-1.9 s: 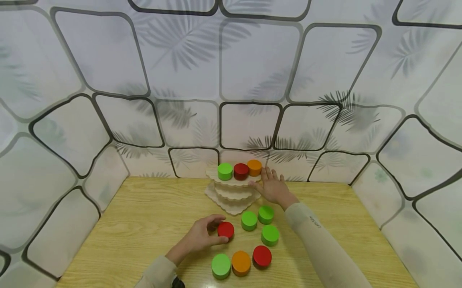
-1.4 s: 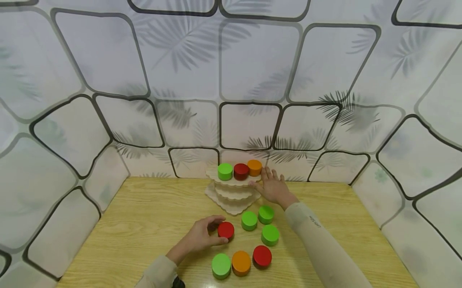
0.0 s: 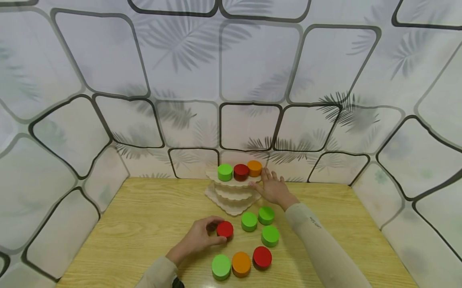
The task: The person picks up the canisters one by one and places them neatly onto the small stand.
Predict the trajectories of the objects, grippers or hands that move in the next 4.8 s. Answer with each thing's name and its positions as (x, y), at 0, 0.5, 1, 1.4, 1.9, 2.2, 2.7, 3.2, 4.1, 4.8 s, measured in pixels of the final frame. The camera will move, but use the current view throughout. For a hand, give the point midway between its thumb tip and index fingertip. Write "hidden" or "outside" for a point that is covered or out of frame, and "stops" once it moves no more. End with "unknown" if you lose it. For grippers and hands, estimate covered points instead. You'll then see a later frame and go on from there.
red round canister: (224, 230) (221, 222) (213, 204) (208, 192) (205, 180) (206, 175) (207, 171) (208, 169) (212, 168) (212, 167)
left hand: (226, 229) (222, 221) (214, 203) (209, 191) (206, 179) (206, 174) (207, 170) (208, 167) (211, 165) (212, 165)

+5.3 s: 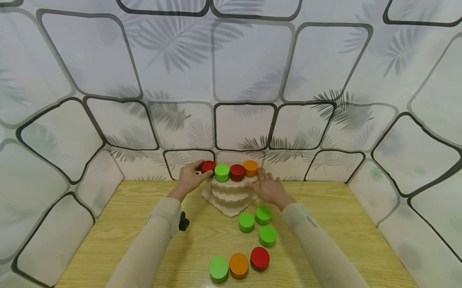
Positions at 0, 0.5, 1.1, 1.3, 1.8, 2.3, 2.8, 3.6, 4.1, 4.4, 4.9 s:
left hand: (208, 165) (208, 165) (198, 174) (196, 181) (206, 211) (214, 239) (217, 256) (216, 260) (217, 263) stops

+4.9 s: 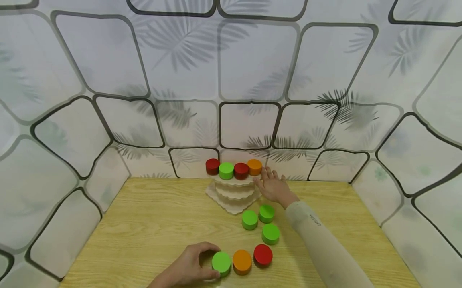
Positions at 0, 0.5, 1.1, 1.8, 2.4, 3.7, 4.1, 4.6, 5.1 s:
green round canister: (222, 263) (223, 252) (230, 229) (239, 210) (242, 202) (243, 194) stops
left hand: (221, 261) (223, 251) (231, 227) (239, 208) (242, 200) (243, 193) stops

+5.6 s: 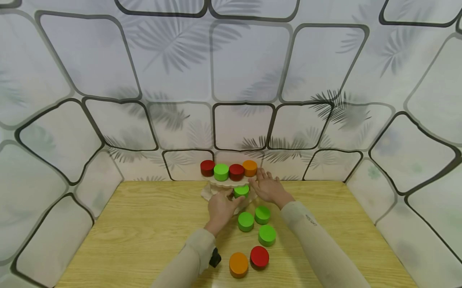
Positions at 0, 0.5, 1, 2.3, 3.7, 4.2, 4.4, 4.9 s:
left hand: (238, 192) (239, 192) (239, 195) (243, 215) stops

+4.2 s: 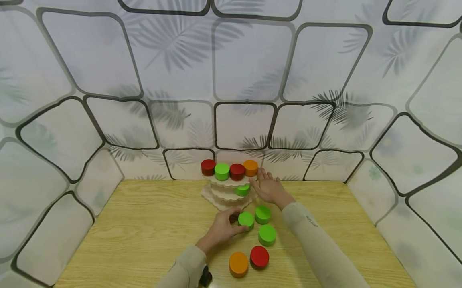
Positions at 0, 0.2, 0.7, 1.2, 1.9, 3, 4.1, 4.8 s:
green round canister: (246, 221) (245, 221) (243, 220) (237, 214) (230, 205) (227, 196) (227, 194) (227, 192)
left hand: (246, 219) (246, 218) (243, 217) (237, 212) (231, 203) (228, 195) (228, 193) (227, 191)

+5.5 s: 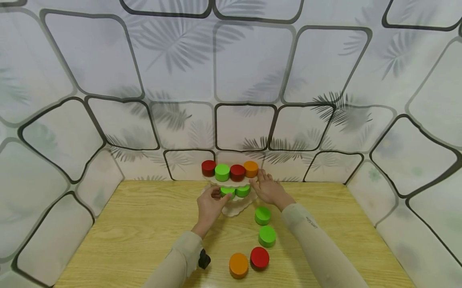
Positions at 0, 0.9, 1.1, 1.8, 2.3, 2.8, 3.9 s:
left hand: (227, 191) (225, 197) (225, 206) (233, 242) (238, 254) (239, 259) (239, 261)

